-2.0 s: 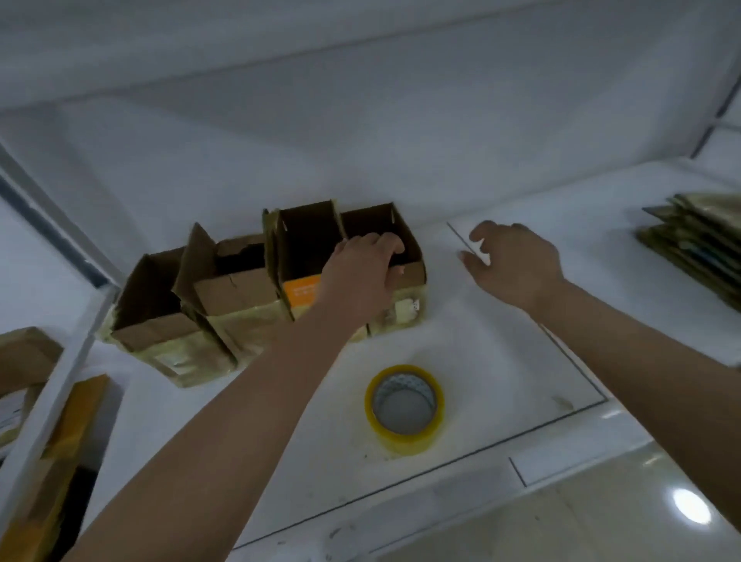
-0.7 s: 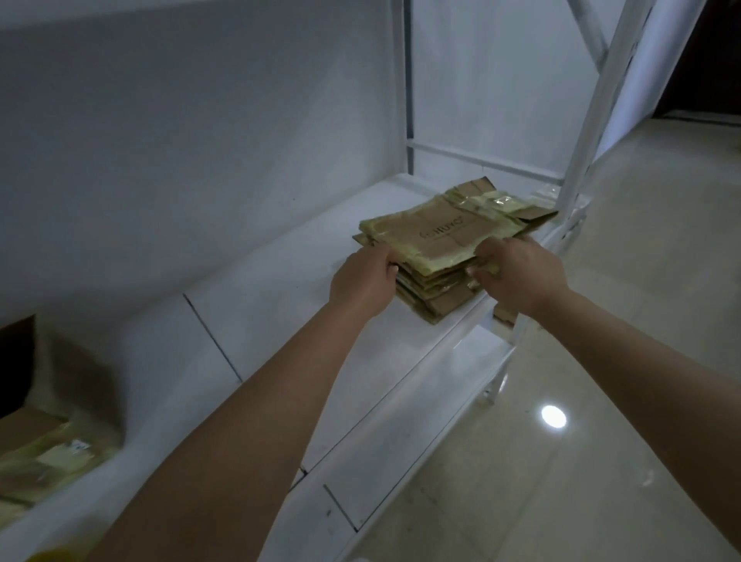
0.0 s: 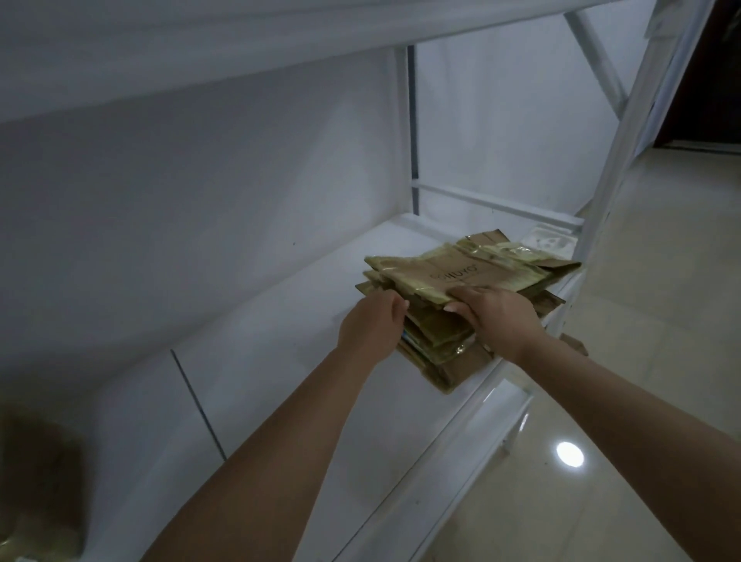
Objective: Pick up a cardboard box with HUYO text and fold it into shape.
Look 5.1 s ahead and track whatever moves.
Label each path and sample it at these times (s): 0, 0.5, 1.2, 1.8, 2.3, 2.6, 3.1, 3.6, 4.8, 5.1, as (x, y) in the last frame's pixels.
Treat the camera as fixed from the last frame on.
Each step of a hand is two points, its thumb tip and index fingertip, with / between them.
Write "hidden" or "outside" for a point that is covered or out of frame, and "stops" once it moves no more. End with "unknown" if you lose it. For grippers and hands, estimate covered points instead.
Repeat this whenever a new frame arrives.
HUYO cardboard box: (465, 270) (464, 270) (370, 307) outside outside outside outside outside outside outside
left hand: (403, 295)/(396, 313) (416, 293)/(414, 288) (218, 321)/(241, 326) outside unknown
right hand: (444, 301)/(446, 291) (472, 302)/(473, 288) (476, 272)/(484, 275) outside outside unknown

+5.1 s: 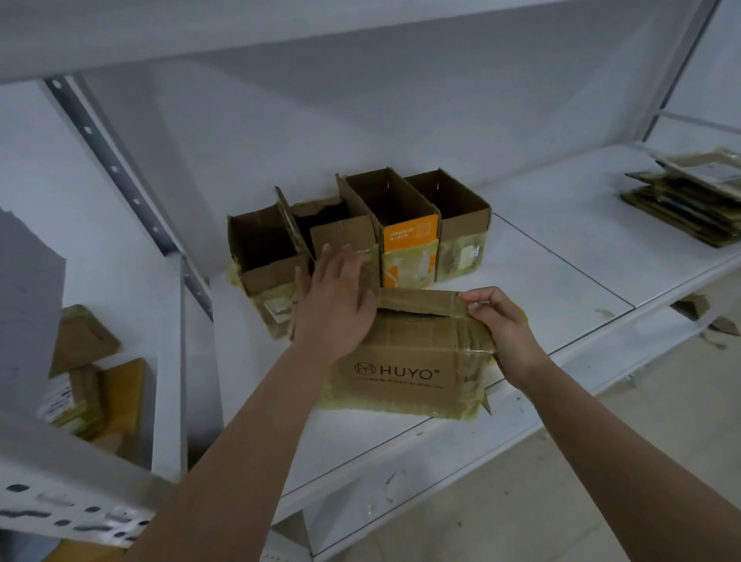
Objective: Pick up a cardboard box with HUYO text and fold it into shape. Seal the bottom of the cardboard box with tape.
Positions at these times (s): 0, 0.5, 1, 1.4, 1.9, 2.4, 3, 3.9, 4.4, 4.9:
HUYO cardboard box: (399, 353) (401, 353) (398, 354) (403, 340) (435, 343) (432, 337) stops
yellow tape roll: hidden (500, 323) (507, 328) (558, 288) (461, 290) (444, 294) (458, 282) (428, 288) stops
left hand: (370, 289)/(368, 256) (412, 328)/(379, 273) (392, 374)/(395, 286) (403, 357)/(405, 273) (442, 300)/(425, 267) (398, 259)/(412, 255) (342, 260)/(356, 260) (330, 299)/(358, 306) (338, 322)/(362, 320) (330, 313)/(335, 300)
right hand: (468, 306)/(462, 303) (492, 365)/(475, 334) (509, 348)/(491, 339) (554, 301)/(551, 286) (446, 272)/(439, 278) (428, 288)/(433, 304) (444, 237)/(437, 252) (382, 241)/(398, 259) (381, 242)/(402, 259) (386, 234)/(401, 258)

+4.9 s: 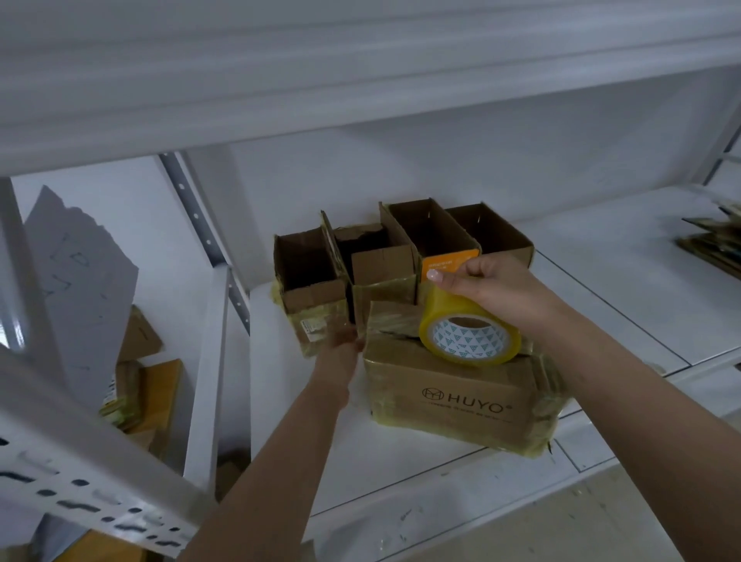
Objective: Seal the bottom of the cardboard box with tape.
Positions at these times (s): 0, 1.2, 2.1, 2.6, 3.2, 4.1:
yellow tape roll: (469, 328) (546, 333) (524, 323) (615, 346) (621, 420) (595, 426)
left hand: (363, 339)/(369, 326) (451, 391)/(424, 288) (494, 400)/(484, 316) (492, 405)/(477, 316) (499, 416)/(481, 316) (460, 407)/(410, 327)
right hand: (430, 271)/(441, 293) (485, 278)/(508, 293) (545, 280)/(521, 302) (571, 276)/(614, 313) (582, 366)/(608, 393) (549, 357)/(559, 371)

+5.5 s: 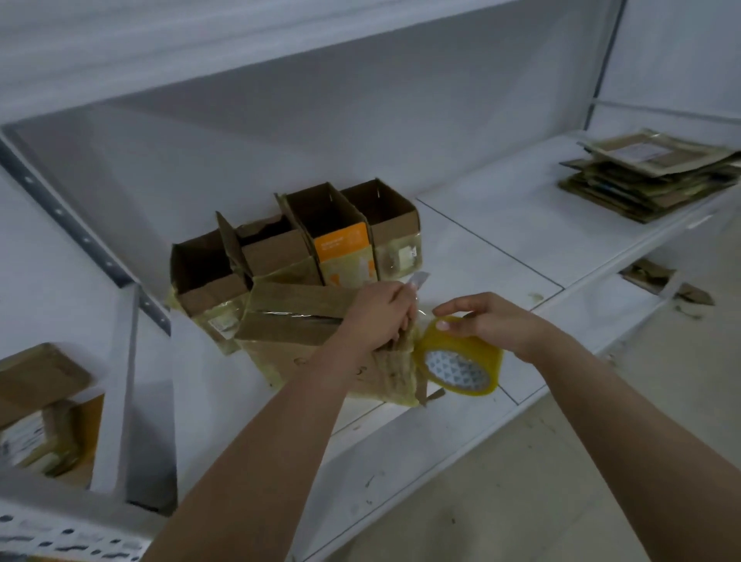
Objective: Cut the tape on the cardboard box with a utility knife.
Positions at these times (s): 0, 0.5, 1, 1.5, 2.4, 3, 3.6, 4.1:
HUYO cardboard box: (330, 342) (336, 337) (338, 336) (335, 336) (339, 339) (338, 349) (316, 352) (316, 352)
yellow tape roll: (460, 359) (479, 366) (487, 369) (481, 381) (494, 373) (436, 367) (415, 382) (436, 402)
yellow utility knife: (405, 292) (412, 298) (427, 320) (414, 286) (413, 291) (336, 343) (356, 307) (234, 329)
left hand: (413, 280)/(412, 316) (417, 288)/(408, 321) (435, 314)/(415, 317) (429, 303)/(405, 285) (423, 323)/(415, 302) (368, 385)/(367, 323) (378, 306)/(366, 338) (236, 330)/(223, 361)
right hand: (434, 326)/(430, 315) (449, 324)/(440, 327) (453, 315)/(444, 322) (447, 323)/(447, 338) (470, 312)/(464, 325) (400, 308)/(395, 318) (382, 311)/(386, 294) (376, 344)/(402, 341)

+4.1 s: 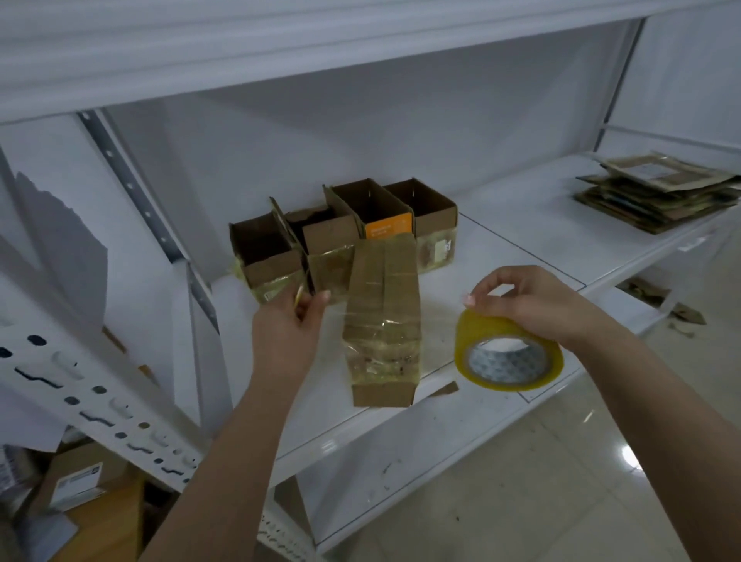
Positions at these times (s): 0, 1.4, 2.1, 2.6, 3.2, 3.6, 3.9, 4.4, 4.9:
yellow tape roll: (507, 351) (462, 379) (463, 399) (486, 379) (485, 386) (486, 401) (486, 378) (499, 339) (526, 320)
yellow utility knife: (299, 298) (331, 286) (400, 295) (418, 336) (403, 319) (395, 310) (390, 284) (410, 300) (429, 305)
left hand: (321, 289)/(310, 314) (350, 272)/(351, 294) (400, 290)/(395, 322) (424, 330)/(394, 348) (405, 298)/(389, 320) (410, 346)/(383, 316) (431, 304)/(379, 279) (427, 324)/(400, 291) (426, 316)/(432, 282)
right hand: (457, 300)/(472, 303) (423, 333)/(438, 342) (421, 354)/(426, 351) (448, 336)/(441, 346) (447, 336)/(438, 346) (458, 352)/(450, 361) (462, 324)/(452, 332) (483, 287)/(474, 295) (519, 268)/(505, 273)

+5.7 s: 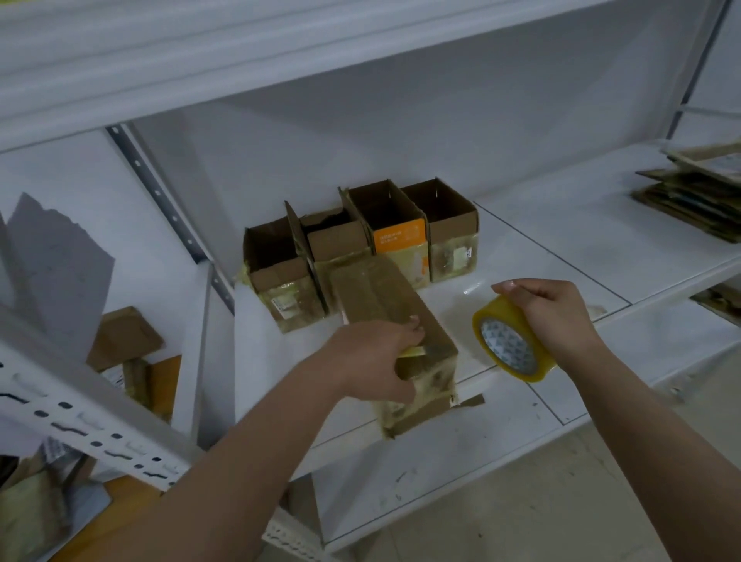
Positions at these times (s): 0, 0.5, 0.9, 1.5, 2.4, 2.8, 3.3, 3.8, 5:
yellow tape roll: (513, 340) (495, 345) (491, 353) (516, 378) (484, 398) (479, 399) (486, 409) (496, 429) (513, 424)
yellow utility knife: (411, 352) (384, 286) (376, 285) (286, 356) (331, 388) (415, 301) (420, 327) (426, 341) (424, 351)
left hand: (412, 384)/(426, 324) (436, 259)/(433, 297) (415, 288)/(395, 308) (321, 348)/(306, 376) (348, 377)/(353, 414) (425, 299)/(417, 333) (432, 325)/(422, 348) (429, 340)/(418, 366) (417, 383)/(409, 347)
right hand: (503, 278)/(488, 284) (468, 281)/(454, 289) (480, 287)/(460, 295) (450, 331)/(473, 339) (435, 354)/(448, 359) (445, 349)/(444, 356) (453, 379)/(447, 365) (451, 395)/(453, 394) (479, 367)/(475, 377)

